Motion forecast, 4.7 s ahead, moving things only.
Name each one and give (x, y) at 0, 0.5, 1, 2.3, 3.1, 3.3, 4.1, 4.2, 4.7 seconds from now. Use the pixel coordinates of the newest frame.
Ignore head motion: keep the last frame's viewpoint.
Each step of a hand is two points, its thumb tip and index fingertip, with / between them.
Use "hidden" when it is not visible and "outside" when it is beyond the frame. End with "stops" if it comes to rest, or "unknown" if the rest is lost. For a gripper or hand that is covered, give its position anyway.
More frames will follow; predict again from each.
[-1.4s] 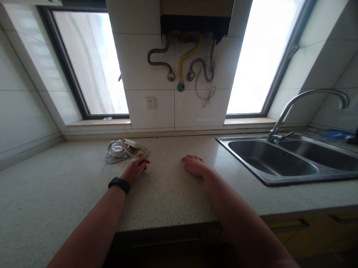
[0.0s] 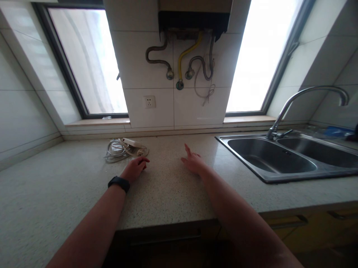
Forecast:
right hand: (182, 159)/(186, 146) (179, 157)/(184, 147) (178, 158)/(183, 146) (176, 161)/(182, 147) (175, 169)/(180, 148) (175, 168)/(181, 147) (175, 169)/(180, 152) (175, 169)/(180, 149) (177, 161)/(181, 147)

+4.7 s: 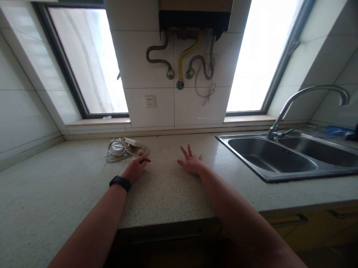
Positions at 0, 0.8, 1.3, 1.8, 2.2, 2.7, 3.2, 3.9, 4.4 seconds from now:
right hand: (178, 160)/(181, 147) (177, 160)/(178, 156) (178, 159)/(178, 156) (177, 164)/(178, 156) (179, 155)/(182, 147) (178, 158)/(182, 148) (176, 166)/(179, 155) (177, 161)/(177, 155) (177, 162)/(180, 151)

